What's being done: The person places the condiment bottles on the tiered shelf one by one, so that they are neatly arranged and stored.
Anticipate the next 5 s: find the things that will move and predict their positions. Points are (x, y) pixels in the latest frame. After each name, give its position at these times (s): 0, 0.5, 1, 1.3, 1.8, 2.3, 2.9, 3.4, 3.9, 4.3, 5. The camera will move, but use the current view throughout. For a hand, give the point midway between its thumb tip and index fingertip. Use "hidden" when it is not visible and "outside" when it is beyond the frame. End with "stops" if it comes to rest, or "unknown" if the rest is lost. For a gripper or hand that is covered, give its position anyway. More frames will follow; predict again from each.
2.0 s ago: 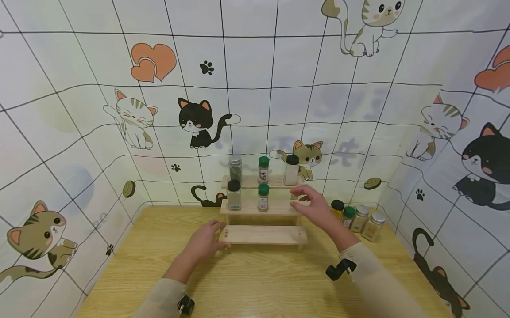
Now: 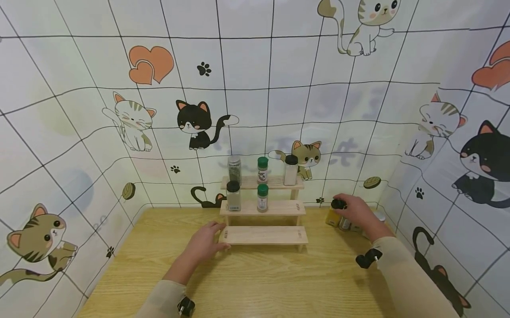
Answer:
black-capped yellow spice bottle: (335, 213) (333, 205) (324, 197) (317, 193) (300, 194) (292, 196) stops
right hand: (336, 204) (335, 197) (326, 187) (319, 184) (302, 184) (293, 186) (291, 187) (294, 186) (318, 190) (334, 195) (348, 204)

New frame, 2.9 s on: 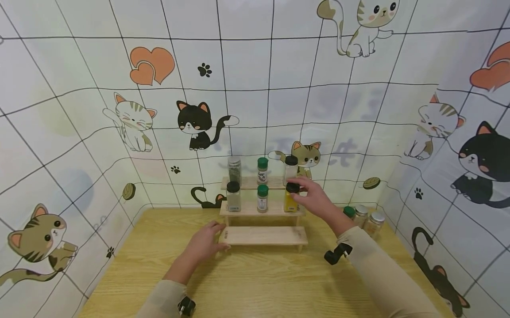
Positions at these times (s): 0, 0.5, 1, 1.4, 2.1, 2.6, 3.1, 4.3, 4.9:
small green-capped spice bottle: (349, 213) (349, 213) (349, 213) (349, 213) (349, 213) (345, 217) (334, 208) (292, 216) (263, 219)
right hand: (291, 187) (293, 187) (318, 190) (334, 195) (347, 204) (347, 211) (336, 201) (293, 205) (264, 211)

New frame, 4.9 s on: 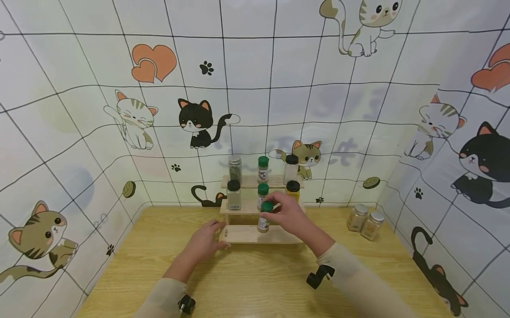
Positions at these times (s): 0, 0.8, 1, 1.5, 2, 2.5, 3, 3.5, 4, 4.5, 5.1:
small green-capped spice bottle: (265, 217) (245, 222) (242, 222) (235, 224) stops
right hand: (265, 209) (241, 216) (238, 216) (232, 217) (230, 218) (235, 217) (256, 222) (293, 221) (329, 214) (353, 206) (358, 206)

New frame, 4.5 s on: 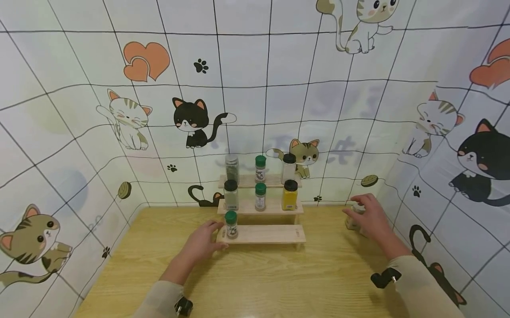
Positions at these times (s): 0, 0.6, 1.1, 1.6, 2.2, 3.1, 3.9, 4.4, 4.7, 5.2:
silver-lidded glass spice jar: (354, 218) (354, 218) (354, 217) (350, 210) (338, 209) (306, 215) (275, 219) (264, 224) stops
right hand: (351, 205) (356, 204) (355, 207) (352, 202) (342, 201) (310, 206) (278, 212) (265, 216) stops

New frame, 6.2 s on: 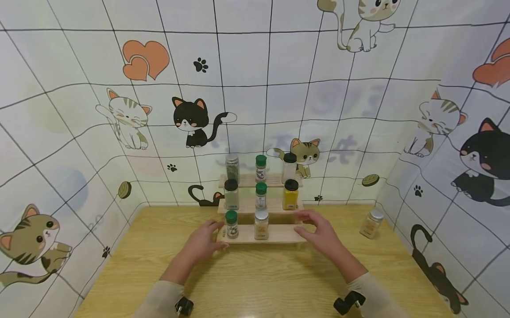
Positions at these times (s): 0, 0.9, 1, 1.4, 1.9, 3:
silver-lidded glass spice jar: (371, 223) (371, 223) (371, 223) (371, 223) (372, 224) (343, 223)
right hand: (298, 221) (377, 220) (381, 221) (383, 219) (382, 216) (346, 214)

